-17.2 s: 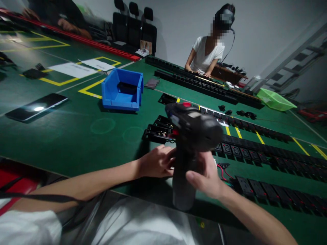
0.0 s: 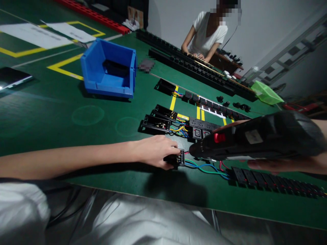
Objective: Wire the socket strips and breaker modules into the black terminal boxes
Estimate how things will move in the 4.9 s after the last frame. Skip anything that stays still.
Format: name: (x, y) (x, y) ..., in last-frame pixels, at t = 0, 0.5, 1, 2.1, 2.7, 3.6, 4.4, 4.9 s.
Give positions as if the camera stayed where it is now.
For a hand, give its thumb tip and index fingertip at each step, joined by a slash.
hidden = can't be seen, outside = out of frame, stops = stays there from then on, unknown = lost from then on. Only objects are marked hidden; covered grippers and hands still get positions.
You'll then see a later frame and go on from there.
black cordless drill: hidden hidden (228, 213) (145, 191) (134, 176) (137, 182) stops
socket strip with white breaker and terminal box: (253, 179) (249, 183) (261, 180) (261, 180) (261, 180) (269, 181) (262, 179) (252, 174)
left hand: (171, 166)/(177, 156) (172, 165)/(179, 153) (176, 153)/(183, 140) (134, 218)/(136, 227) (127, 207)/(136, 212) (184, 168)/(190, 155) (179, 165)/(183, 156) (165, 157)/(171, 150)

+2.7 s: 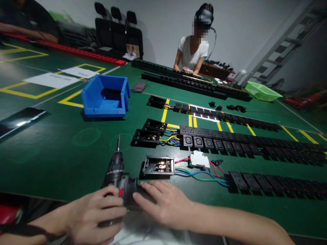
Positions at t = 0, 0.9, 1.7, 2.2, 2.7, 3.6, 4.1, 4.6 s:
black cordless drill: (123, 191) (125, 197) stops
socket strip with white breaker and terminal box: (254, 183) (261, 183) (262, 182) (249, 178) (246, 176) (239, 173) (241, 174) (239, 170)
left hand: (112, 224)/(121, 229) (172, 177)/(179, 163) (169, 175)/(173, 165) (155, 168)/(161, 160) (150, 166)/(156, 159) (153, 170)/(164, 148) (153, 163)/(162, 139) (153, 160)/(162, 136)
right hand: (147, 209)/(136, 195) (210, 162)/(207, 153) (227, 170)/(233, 176) (214, 163)/(220, 170) (210, 162)/(216, 168) (261, 156)/(263, 151) unknown

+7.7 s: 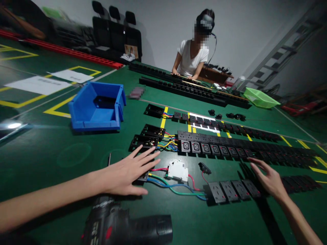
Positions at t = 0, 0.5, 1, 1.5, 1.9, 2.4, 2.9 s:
socket strip with white breaker and terminal box: (237, 189) (234, 183) (231, 172) (232, 173) (232, 172) (230, 164) (229, 163)
socket strip with white-outlined outlets and terminal box: (224, 150) (224, 150) (224, 150) (224, 150) (223, 151) (222, 146) (222, 144)
left hand: (147, 190)/(162, 161) (148, 174)/(160, 159) (151, 168)/(160, 157) (151, 173)/(161, 144) (154, 166)/(160, 141) (155, 157)/(161, 135) (157, 159)/(161, 134)
right hand: (251, 164)/(249, 161) (242, 174)/(241, 175) (238, 164)/(236, 165) (254, 156)/(265, 154) (255, 155)/(265, 156) (252, 151)/(261, 153) (246, 145)/(254, 144)

